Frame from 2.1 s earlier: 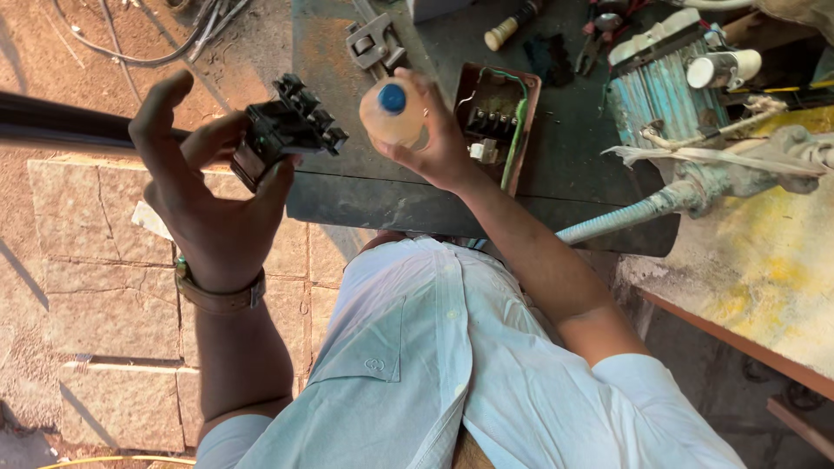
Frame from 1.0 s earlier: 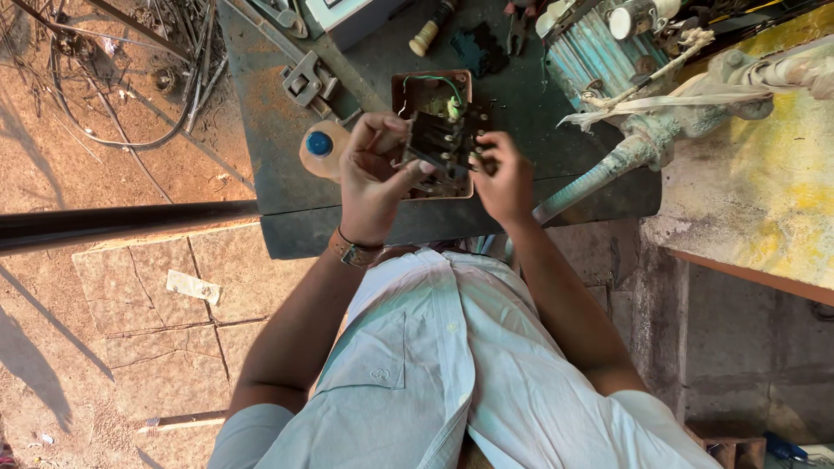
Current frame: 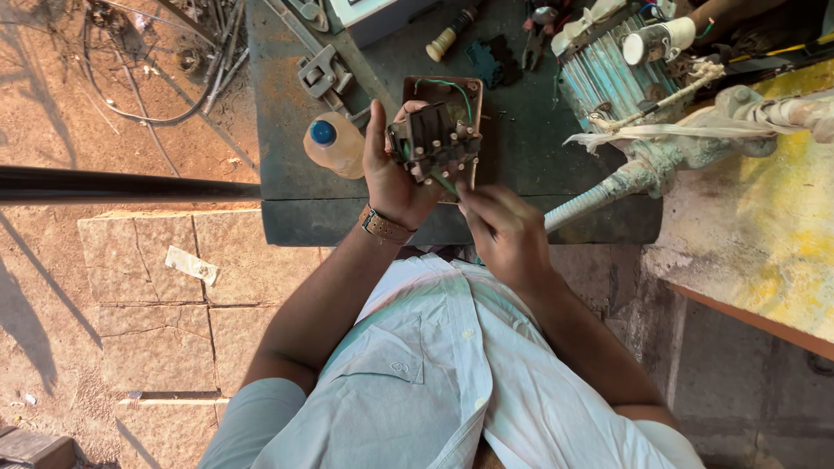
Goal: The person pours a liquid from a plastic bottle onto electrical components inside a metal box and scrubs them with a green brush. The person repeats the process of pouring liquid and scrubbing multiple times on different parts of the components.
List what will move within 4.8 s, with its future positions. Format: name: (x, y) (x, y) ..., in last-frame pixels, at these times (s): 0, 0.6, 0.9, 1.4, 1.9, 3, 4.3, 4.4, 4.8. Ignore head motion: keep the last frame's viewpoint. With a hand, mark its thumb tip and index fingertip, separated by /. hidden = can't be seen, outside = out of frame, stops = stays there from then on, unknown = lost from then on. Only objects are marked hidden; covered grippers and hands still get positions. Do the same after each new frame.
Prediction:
black electrical contactor block: (434, 143) (431, 139) (425, 121) (441, 131) (461, 137) (456, 161) stops
green toothbrush: (456, 191) (464, 188) (495, 177) (495, 171) (507, 178) (491, 188) (503, 201) (511, 201) (495, 211)
left hand: (374, 102)/(423, 107) (389, 103)/(427, 101) (380, 91)/(419, 91) (422, 106)/(438, 107) (447, 108)/(462, 119) (449, 127)/(464, 139) (461, 149)/(457, 153) (465, 152)/(456, 152) (480, 166)/(468, 159)
right hand: (465, 207)/(462, 187) (468, 195)/(461, 177) (507, 193)/(503, 177) (506, 181)/(506, 169) (508, 182)/(510, 167) (499, 204)/(503, 190) (513, 211)/(516, 203) (522, 209)/(523, 202) (515, 216)/(516, 219)

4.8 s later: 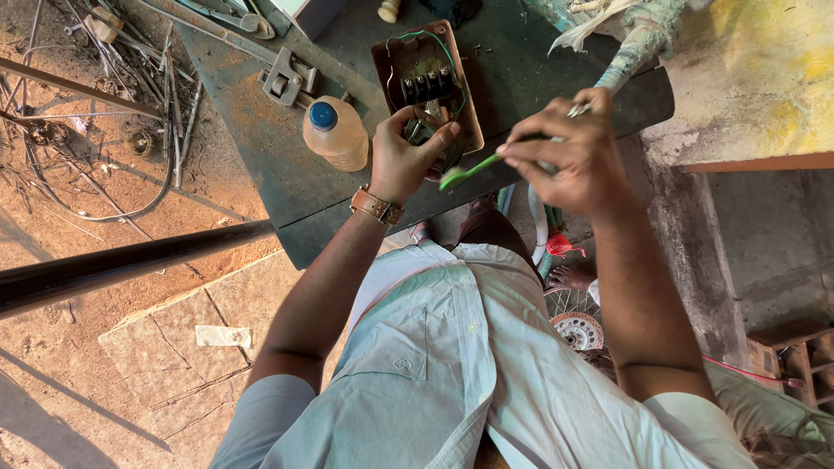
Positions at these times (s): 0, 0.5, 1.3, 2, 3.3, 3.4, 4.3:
black electrical contactor block: (434, 139) (439, 143) (438, 151) (436, 166) (437, 187) (444, 189) (447, 183)
green toothbrush: (489, 162) (495, 154) (518, 127) (488, 157) (484, 147) (473, 149) (491, 159)
left hand: (456, 127)/(441, 128) (461, 126)/(443, 124) (456, 128)/(445, 133) (433, 131)/(436, 133) (393, 136)/(459, 130) (406, 138)/(466, 134) (414, 126)/(464, 146)
right hand: (508, 158)/(511, 160) (514, 150)/(515, 146) (531, 123)/(533, 124) (504, 159)/(501, 154) (491, 149)/(487, 143) (490, 152)/(488, 142) (508, 159)/(506, 151)

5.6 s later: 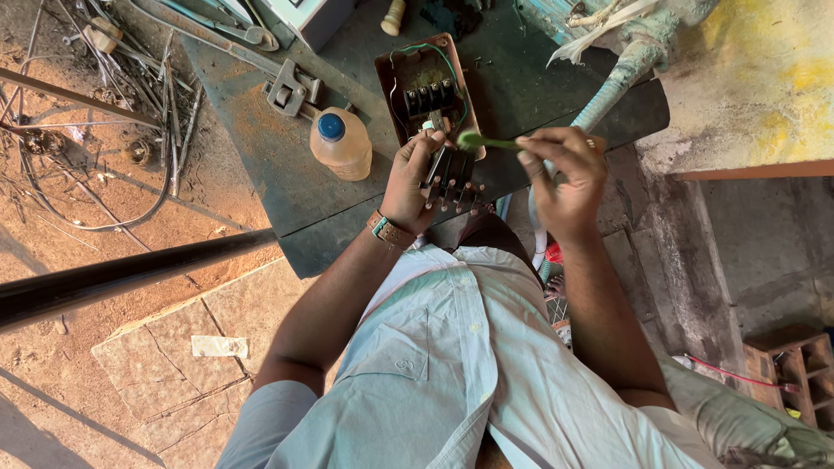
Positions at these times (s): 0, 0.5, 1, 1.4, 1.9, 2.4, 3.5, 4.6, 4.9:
black electrical contactor block: (451, 176) (451, 179) (429, 178) (424, 176) (425, 174) (437, 179) (454, 146) (444, 157) (448, 151)
green toothbrush: (508, 145) (489, 181) (478, 184) (453, 181) (456, 183) (473, 161) (495, 135) (499, 151) (524, 147)
left hand: (435, 135)/(444, 145) (433, 136)/(444, 146) (412, 128)/(433, 138) (408, 129)/(430, 140) (412, 131)/(433, 134) (422, 139)/(432, 141) (427, 131)/(444, 118) (449, 153)/(446, 122) (446, 150)/(446, 123)
right hand: (519, 152)/(521, 144) (500, 185)/(496, 171) (486, 196)/(483, 184) (475, 196)/(466, 185) (470, 188)/(469, 176) (484, 175)/(483, 168) (502, 161)/(501, 145) (515, 167)/(515, 151) (535, 157)/(536, 146)

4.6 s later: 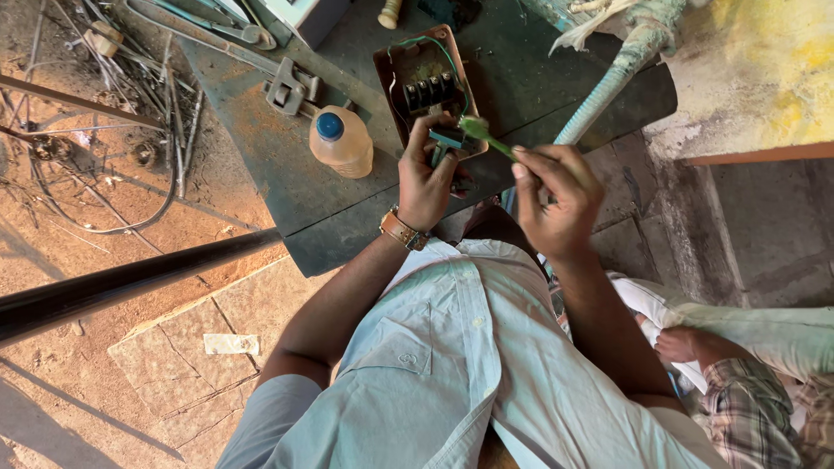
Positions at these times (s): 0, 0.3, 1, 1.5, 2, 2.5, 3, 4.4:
black electrical contactor block: (448, 154) (452, 148) (439, 156) (441, 162) (440, 163) (435, 164) (435, 165) (436, 153)
green toothbrush: (503, 149) (528, 144) (493, 149) (508, 152) (490, 157) (479, 149) (478, 150) (519, 146)
left hand: (453, 150)/(449, 119) (450, 147)/(450, 120) (441, 159)/(441, 143) (446, 164)/(447, 148) (444, 167)/(443, 150) (438, 166)/(439, 150) (439, 168)/(443, 151) (444, 151)/(457, 132)
right hand: (519, 164)/(519, 148) (540, 154)/(540, 143) (504, 153)/(500, 150) (519, 156)/(520, 149) (503, 162)/(498, 155) (496, 156)/(491, 147) (493, 156)/(488, 149) (526, 157)/(528, 145)

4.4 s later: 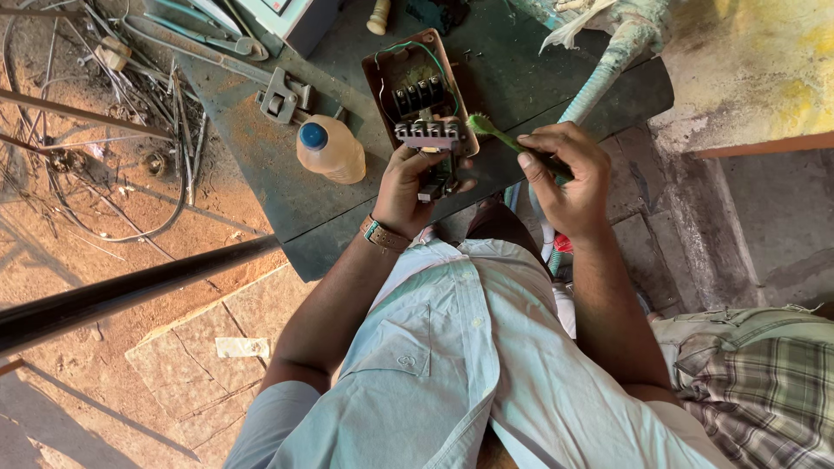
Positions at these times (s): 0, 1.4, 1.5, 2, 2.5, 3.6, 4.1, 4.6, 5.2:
black electrical contactor block: (431, 154) (426, 159) (429, 168) (413, 158) (421, 163) (419, 157) (417, 157) (415, 165) (445, 174)
green toothbrush: (513, 143) (476, 134) (463, 141) (479, 129) (467, 135) (486, 129) (486, 129) (479, 144) (491, 173)
left hand: (439, 152)/(452, 132) (428, 165)/(471, 115) (432, 168)/(474, 118) (419, 166)/(458, 113) (428, 167)/(466, 115) (428, 160)/(468, 114) (425, 159)/(452, 154) (423, 172)/(462, 135) (429, 192)/(453, 129)
right hand: (521, 154)/(523, 142) (495, 145)/(494, 137) (486, 148)/(486, 139) (491, 139)/(487, 128) (488, 140)/(485, 132) (497, 138)/(495, 127) (502, 139)/(500, 127) (494, 149)/(492, 137) (517, 177)/(511, 165)

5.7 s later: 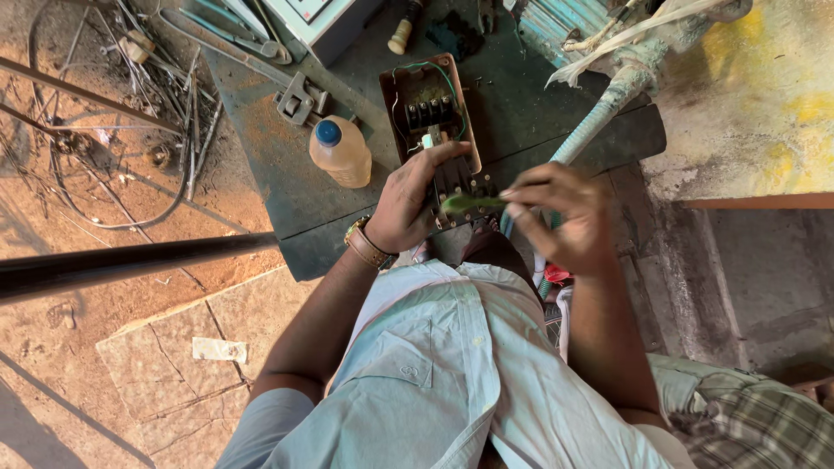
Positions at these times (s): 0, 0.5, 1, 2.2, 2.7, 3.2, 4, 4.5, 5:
black electrical contactor block: (459, 190) (461, 206) (453, 199) (499, 170) (519, 155) (523, 111) stops
green toothbrush: (490, 203) (494, 203) (584, 186) (658, 242) (651, 227) (623, 191) (484, 133) (509, 150) (470, 85)
open metal box with wiring: (429, 119) (429, 119) (429, 119) (429, 119) (429, 119) (429, 119) (429, 119) (425, 137) (411, 157)
left hand: (459, 201)/(458, 144) (433, 207)/(458, 150) (433, 214)/(447, 157) (462, 197)/(480, 179) (495, 177)/(507, 160) (481, 177)/(495, 154) (407, 244)/(403, 222) (426, 227)/(431, 217) (414, 240)/(407, 223)
right hand: (518, 207)/(515, 201) (516, 204)/(511, 197) (592, 190)/(596, 183) (666, 249)/(674, 242) (656, 235)/(666, 228) (630, 199)/(637, 194) (481, 153)/(479, 144) (502, 154)/(508, 137) (461, 80)/(467, 67)

